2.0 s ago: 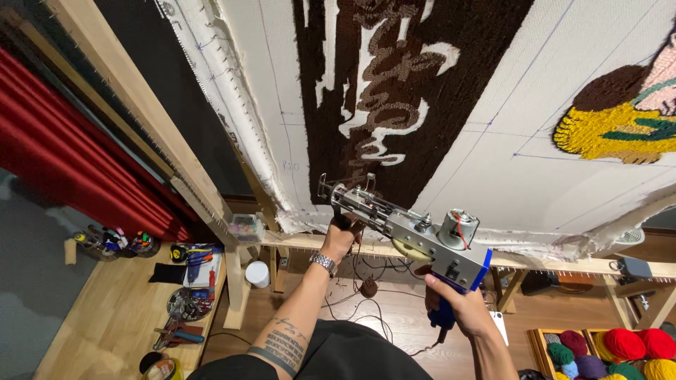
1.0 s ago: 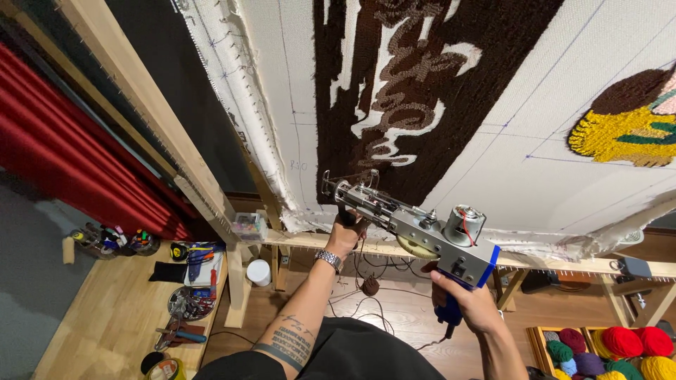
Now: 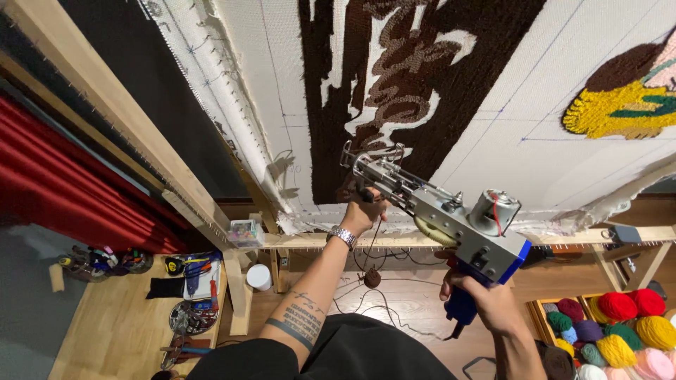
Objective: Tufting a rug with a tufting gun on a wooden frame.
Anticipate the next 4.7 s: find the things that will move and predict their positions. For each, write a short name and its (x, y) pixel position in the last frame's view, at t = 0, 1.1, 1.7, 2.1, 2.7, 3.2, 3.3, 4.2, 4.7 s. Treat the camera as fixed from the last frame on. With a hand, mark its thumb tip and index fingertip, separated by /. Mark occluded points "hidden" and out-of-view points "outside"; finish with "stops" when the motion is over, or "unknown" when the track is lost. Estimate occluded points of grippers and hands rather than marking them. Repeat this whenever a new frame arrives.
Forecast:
silver and blue tufting gun threaded with brown yarn: (448, 220) (452, 198) (451, 193) (449, 192) (452, 194) (454, 196) stops
left hand: (389, 201)/(379, 205) (400, 166)/(401, 169) (402, 162)/(397, 167) (402, 163)/(397, 167) (403, 163)/(396, 165) (405, 166)/(398, 171) stops
right hand: (457, 279)/(446, 264) (445, 259)/(446, 246) (442, 254)/(443, 238) (439, 250)/(442, 240) (444, 255)/(445, 243) (447, 260)/(450, 253) (447, 260)/(450, 252) (446, 258)/(447, 250) (447, 258)/(447, 244)

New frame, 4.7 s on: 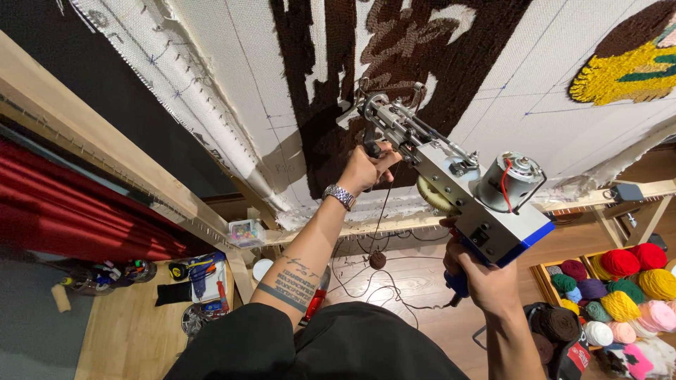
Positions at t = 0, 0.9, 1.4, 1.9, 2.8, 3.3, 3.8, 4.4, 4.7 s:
silver and blue tufting gun threaded with brown yarn: (456, 184) (449, 171) (425, 161) (414, 166) (445, 164) (477, 184) (467, 185) (456, 178) (452, 174)
left hand: (400, 155)/(392, 153) (393, 146)/(386, 145) (380, 131)/(379, 132) (375, 132)/(371, 130) (394, 138)/(390, 137) (412, 151)/(413, 159) (402, 156)/(403, 164) (398, 155)/(402, 160) (397, 151)/(398, 159)
right hand: (453, 247)/(451, 231) (447, 235)/(442, 218) (421, 217)/(419, 201) (401, 217)/(404, 208) (432, 229)/(435, 215) (464, 252)/(468, 252) (459, 253)/(460, 241) (450, 245)/(444, 220) (447, 242)/(441, 218)

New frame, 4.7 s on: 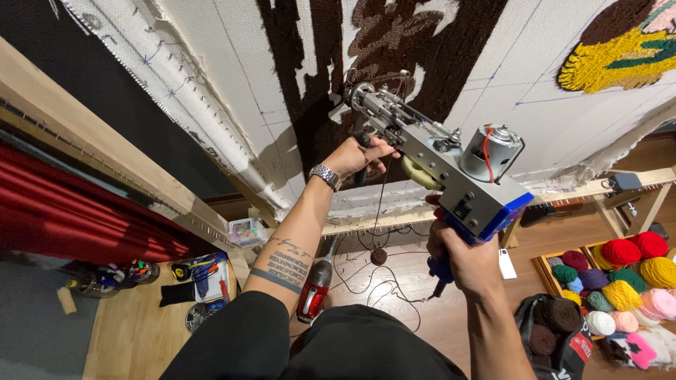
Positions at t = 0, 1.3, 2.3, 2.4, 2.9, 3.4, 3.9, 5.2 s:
silver and blue tufting gun threaded with brown yarn: (443, 166) (420, 158) (476, 174) (475, 175) (477, 176) (478, 176) (468, 176) (445, 166)
left hand: (390, 146)/(391, 154) (377, 129)/(370, 134) (410, 138)/(410, 146) (409, 143)/(409, 145) (369, 116)/(357, 85) (345, 86)/(341, 79) (365, 135)/(371, 123) (390, 146)/(382, 153)
right hand: (438, 230)/(432, 207) (406, 207)/(409, 201) (464, 239)/(468, 229) (465, 240)/(469, 231) (471, 241)/(472, 235) (472, 241)/(470, 235) (467, 240)/(471, 237) (446, 225)/(442, 208)

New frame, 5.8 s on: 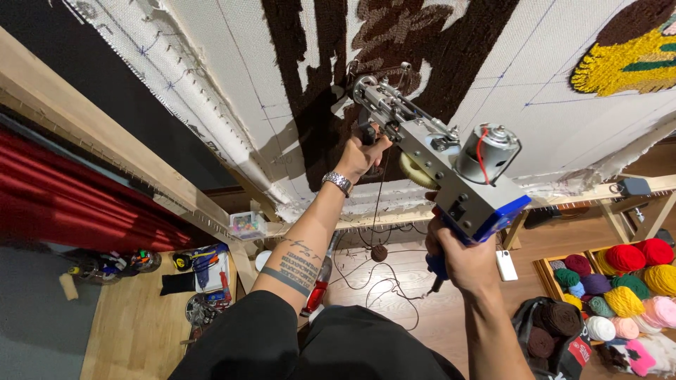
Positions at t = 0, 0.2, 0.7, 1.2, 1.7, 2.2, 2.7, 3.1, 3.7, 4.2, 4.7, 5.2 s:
silver and blue tufting gun threaded with brown yarn: (439, 163) (429, 161) (420, 159) (432, 161) (473, 174) (500, 179) (512, 188) (510, 187) (492, 185) (485, 187) (484, 187) (491, 186)
left hand: (388, 137)/(384, 136) (383, 135)/(376, 132) (378, 131)/(373, 125) (385, 128)/(380, 128) (406, 143)/(402, 153) (425, 151)/(427, 150) (358, 82)/(345, 80) (368, 110)/(362, 106) (348, 53)/(350, 37) (354, 58)/(349, 38) (353, 62)/(350, 37) (353, 60)/(345, 32)
right hand: (437, 228)/(437, 215) (424, 220)/(424, 201) (407, 211)/(409, 200) (416, 216)/(418, 202) (465, 237)/(469, 234) (487, 245)/(486, 232) (497, 252)/(499, 250) (496, 251)/(497, 241) (483, 251)/(487, 245) (479, 254)/(478, 239) (479, 256)/(479, 243) (488, 255)/(489, 247)

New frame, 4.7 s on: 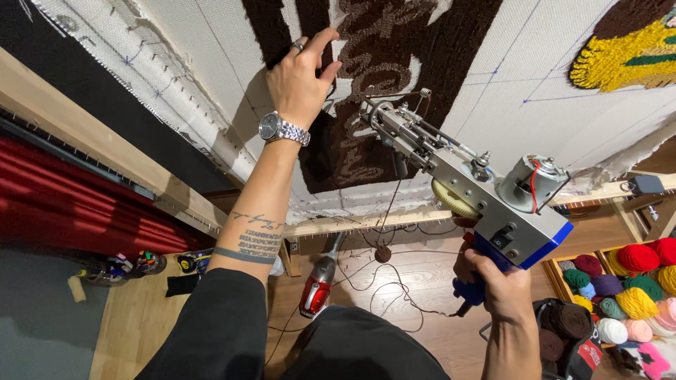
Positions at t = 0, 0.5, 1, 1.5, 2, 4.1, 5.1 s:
silver and blue tufting gun threaded with brown yarn: (474, 185) (481, 183) (487, 181) (490, 176) (492, 178) (448, 182) (458, 157)
left hand: (339, 61)/(333, 35) (339, 59)/(329, 30) (356, 150)/(357, 134) (403, 163)/(407, 173) (411, 169)/(413, 172) (364, 171)/(357, 171) (369, 157)/(372, 167)
right hand: (470, 256)/(471, 242) (480, 254)/(481, 246) (496, 249)/(489, 234) (500, 248)/(500, 240) (502, 251)/(493, 231) outside (479, 219)/(454, 200)

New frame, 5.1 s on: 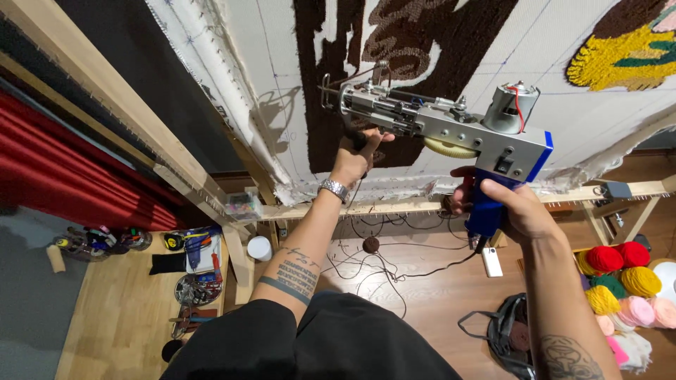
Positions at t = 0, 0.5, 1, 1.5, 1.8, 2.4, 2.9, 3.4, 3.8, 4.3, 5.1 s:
silver and blue tufting gun threaded with brown yarn: (465, 134) (459, 143) (454, 152) (440, 149) (440, 150) (436, 150) (445, 165) (445, 172) (440, 177) (431, 181) (430, 181)
left hand: (378, 133)/(379, 144) (380, 136)/(389, 139) (395, 124)/(393, 125) (385, 122)/(384, 118) (386, 122)/(383, 118) (384, 121)/(381, 117) (382, 140)/(389, 124) (390, 139)/(387, 142) (386, 146)/(383, 149) (379, 152)/(379, 154) (378, 153)/(379, 157)
right hand: (484, 187)/(459, 173) (458, 192)/(456, 192) (447, 198)/(444, 194) (434, 193)/(432, 186) (435, 195)/(432, 190) (430, 196)/(428, 188) (439, 213)/(437, 204) (441, 220)/(437, 209) (437, 224)/(434, 215) (429, 228)/(426, 218) (430, 231)/(427, 222)

